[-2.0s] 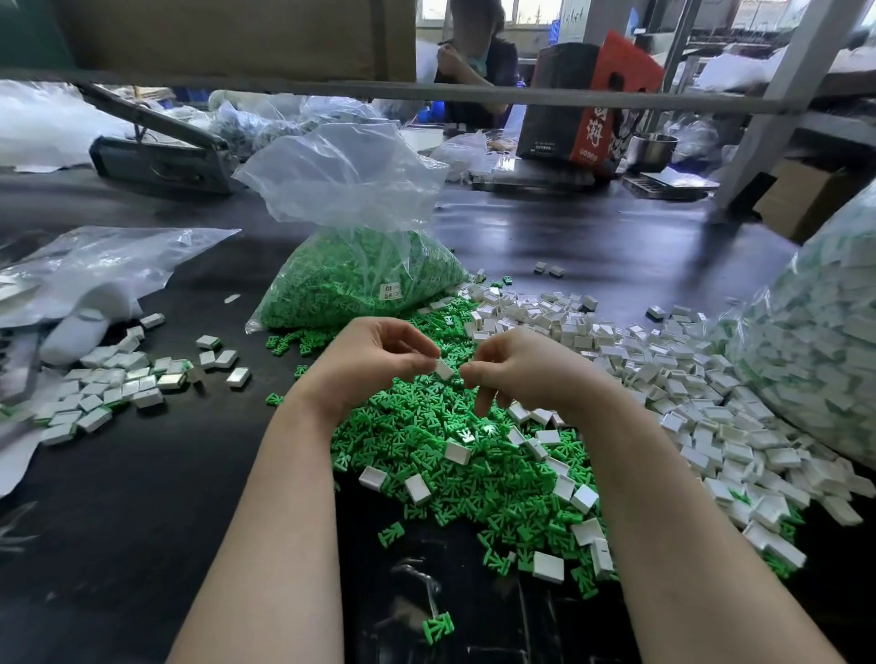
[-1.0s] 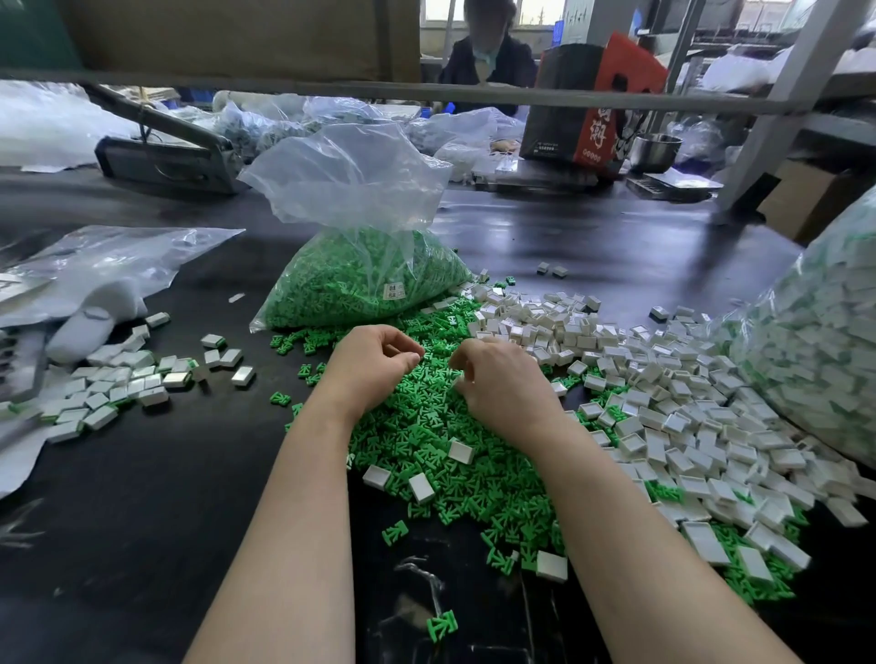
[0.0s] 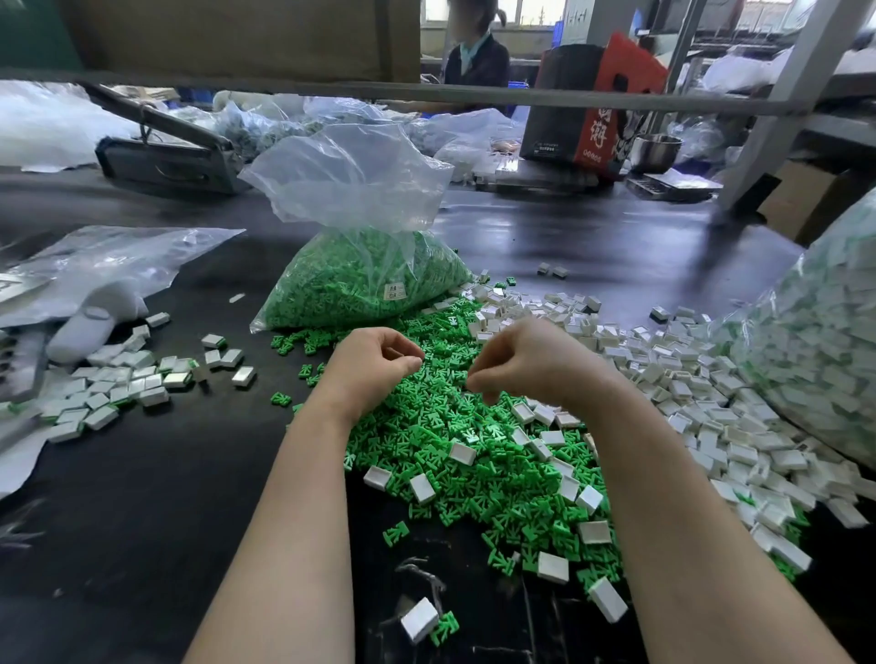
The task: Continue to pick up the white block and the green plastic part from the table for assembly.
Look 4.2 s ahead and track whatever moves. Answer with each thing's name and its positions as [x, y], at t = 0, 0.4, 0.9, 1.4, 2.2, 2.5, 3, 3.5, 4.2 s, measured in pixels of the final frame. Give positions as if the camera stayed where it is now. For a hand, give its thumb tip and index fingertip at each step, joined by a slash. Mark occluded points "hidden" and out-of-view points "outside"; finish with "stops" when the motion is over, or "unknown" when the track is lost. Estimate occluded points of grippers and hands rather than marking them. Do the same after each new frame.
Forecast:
green plastic clip: hidden hidden hidden hidden hidden hidden [502, 310] [491, 309] [482, 304]
left hand: [422, 361]/[424, 361] [455, 392]/[457, 374] [457, 382]/[454, 379] [476, 362]/[468, 355] [538, 415]/[532, 402] [526, 376]/[508, 366] [496, 326]/[489, 313] [488, 321]/[482, 309] [482, 320]/[477, 309]
right hand: [467, 384]/[470, 388] [505, 380]/[494, 360] [518, 367]/[519, 363] [490, 343]/[497, 342] [519, 334]/[521, 319] [521, 313]/[524, 305] [501, 304]/[503, 295] [492, 319]/[482, 295] [491, 299]/[493, 302]

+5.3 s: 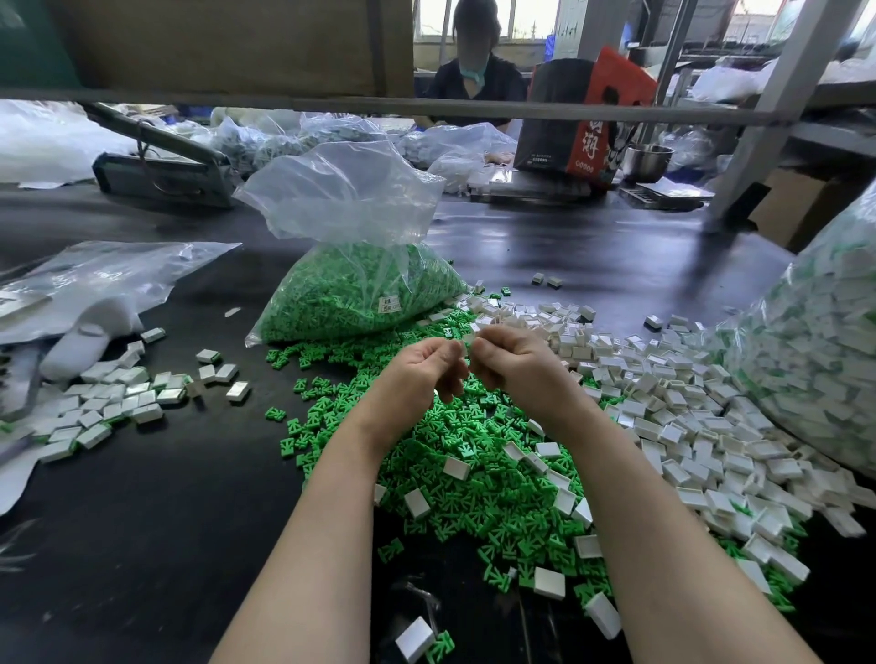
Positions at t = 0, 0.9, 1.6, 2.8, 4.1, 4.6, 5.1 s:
small white block: [463, 356] [468, 368] [468, 374] [464, 366] [468, 377] [465, 360] [461, 363]
green plastic clip: [468, 350] [473, 366] [472, 371] [467, 366] [471, 374] [468, 356] [464, 361]
left hand: [460, 343]/[466, 377] [467, 368]/[461, 391] [469, 375]/[464, 395] [464, 364]/[451, 390] [473, 380]/[470, 400] [463, 360]/[469, 379] [458, 364]/[468, 371]
right hand: [472, 343]/[476, 370] [468, 375]/[471, 388] [468, 382]/[457, 390] [469, 369]/[483, 394] [468, 384]/[466, 395] [465, 362]/[473, 383] [461, 361]/[464, 386]

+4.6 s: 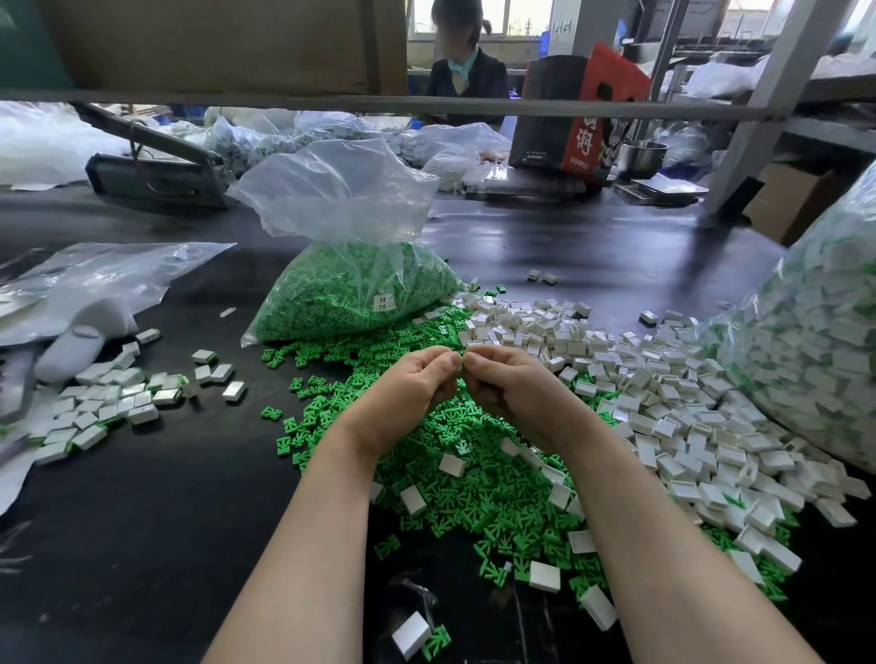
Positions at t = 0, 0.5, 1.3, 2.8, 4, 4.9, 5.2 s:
small white block: [460, 357] [456, 360] [466, 345] [470, 341] hidden [462, 345] [462, 347]
green plastic clip: [463, 353] [459, 358] [471, 341] [478, 341] hidden [468, 342] [468, 343]
left hand: [458, 357]/[464, 376] [453, 362]/[463, 369] [467, 347]/[473, 337] [470, 346]/[476, 336] [463, 348]/[463, 359] [466, 345]/[473, 353] [462, 348]/[468, 347]
right hand: [460, 360]/[468, 380] [457, 358]/[459, 383] [478, 311]/[457, 379] [488, 313]/[463, 374] [462, 337]/[448, 376] [476, 322]/[439, 365] [471, 334]/[446, 369]

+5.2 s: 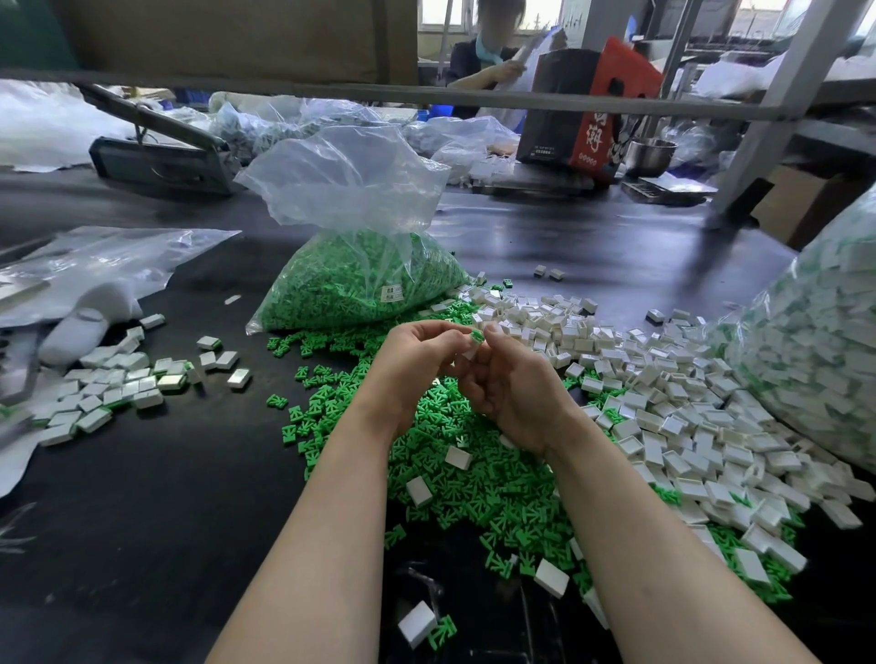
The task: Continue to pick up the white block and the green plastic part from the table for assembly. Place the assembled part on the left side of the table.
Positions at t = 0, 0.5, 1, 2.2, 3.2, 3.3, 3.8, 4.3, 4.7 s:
small white block: [471, 340] hidden hidden hidden [259, 380] stops
small white block: hidden hidden hidden hidden hidden hidden hidden [464, 340] [442, 332]
left hand: [471, 341]/[478, 339] [480, 338]/[475, 349] [481, 343]/[478, 353] [313, 326]/[307, 327] [384, 342]/[387, 340] [403, 345]/[410, 339] [439, 345]/[451, 335] [469, 338]/[470, 340] [460, 341]/[431, 340]
right hand: [480, 326]/[455, 361] [472, 334]/[455, 358] [471, 344]/[450, 349] [483, 316]/[476, 348] [513, 340]/[509, 351] [524, 354]/[516, 355] [520, 352]/[516, 345] [468, 350]/[458, 323] [463, 386]/[464, 359]

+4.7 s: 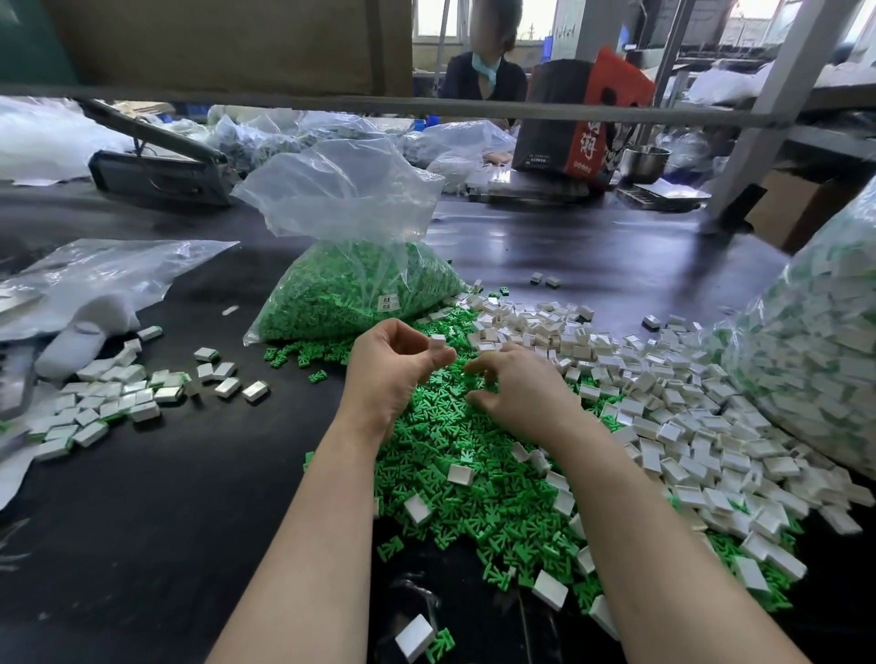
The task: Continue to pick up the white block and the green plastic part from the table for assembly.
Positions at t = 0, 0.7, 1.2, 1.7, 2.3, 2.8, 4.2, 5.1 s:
small white block: [438, 341] [429, 324] [438, 321] [446, 324] [446, 328] [451, 323] [459, 346] [457, 358]
green plastic clip: hidden [472, 337] [472, 327] [463, 320] [462, 323] [465, 321] [466, 346] [463, 356]
left hand: [456, 350]/[428, 350] [430, 321]/[434, 316] [448, 325]/[443, 315] [453, 329]/[456, 321] [451, 330]/[449, 317] [448, 329]/[449, 319] [462, 347]/[459, 345] [458, 359]/[456, 355]
right hand: [461, 395]/[461, 368] [480, 343]/[471, 338] [473, 337]/[481, 315] [470, 329]/[473, 318] [463, 342]/[458, 316] [473, 319]/[476, 311] [468, 345]/[472, 350] [462, 358]/[468, 360]

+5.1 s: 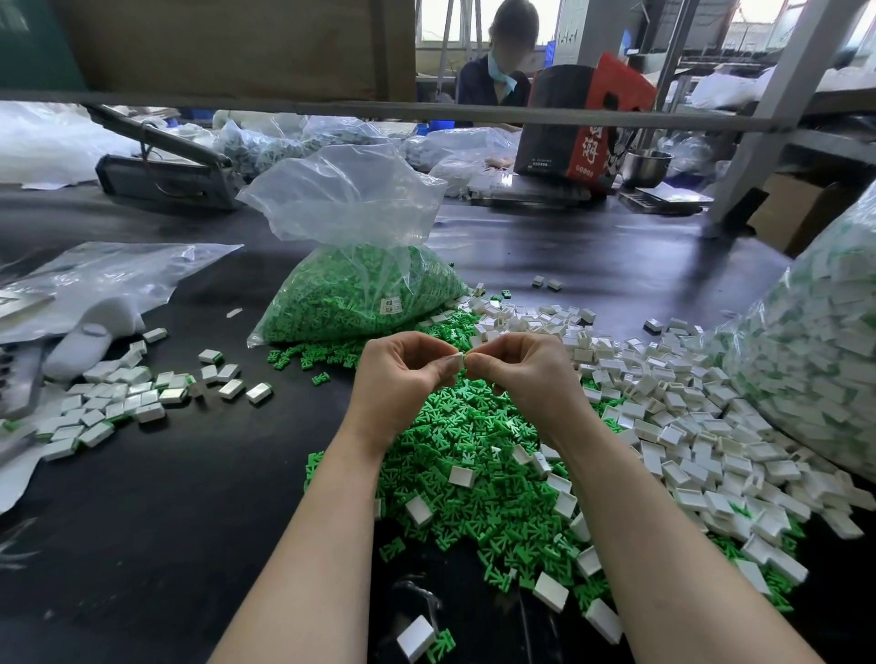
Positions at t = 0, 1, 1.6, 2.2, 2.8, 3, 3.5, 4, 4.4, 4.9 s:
small white block: [458, 360] [460, 354] [465, 369] [468, 375] [466, 380] [468, 371] [463, 358] [459, 359] [464, 368] [468, 377]
green plastic clip: [464, 359] [468, 353] [471, 367] [472, 374] [470, 377] [473, 366] [474, 350] [473, 347] [471, 367] [473, 375]
left hand: [459, 361]/[457, 358] [459, 353]/[456, 365] [468, 366]/[465, 381] [468, 374]/[463, 391] [470, 378]/[466, 393] [471, 373]/[465, 389] [465, 357]/[464, 382] [459, 357]/[458, 377] [462, 367]/[464, 382] [469, 373]/[471, 388]
right hand: [464, 361]/[469, 363] [470, 350]/[473, 380] [468, 370]/[476, 392] [468, 379]/[473, 398] [468, 380]/[470, 400] [470, 362]/[481, 395] [477, 349]/[478, 380] [473, 352]/[478, 374] [468, 369]/[473, 390] [468, 376]/[474, 399]

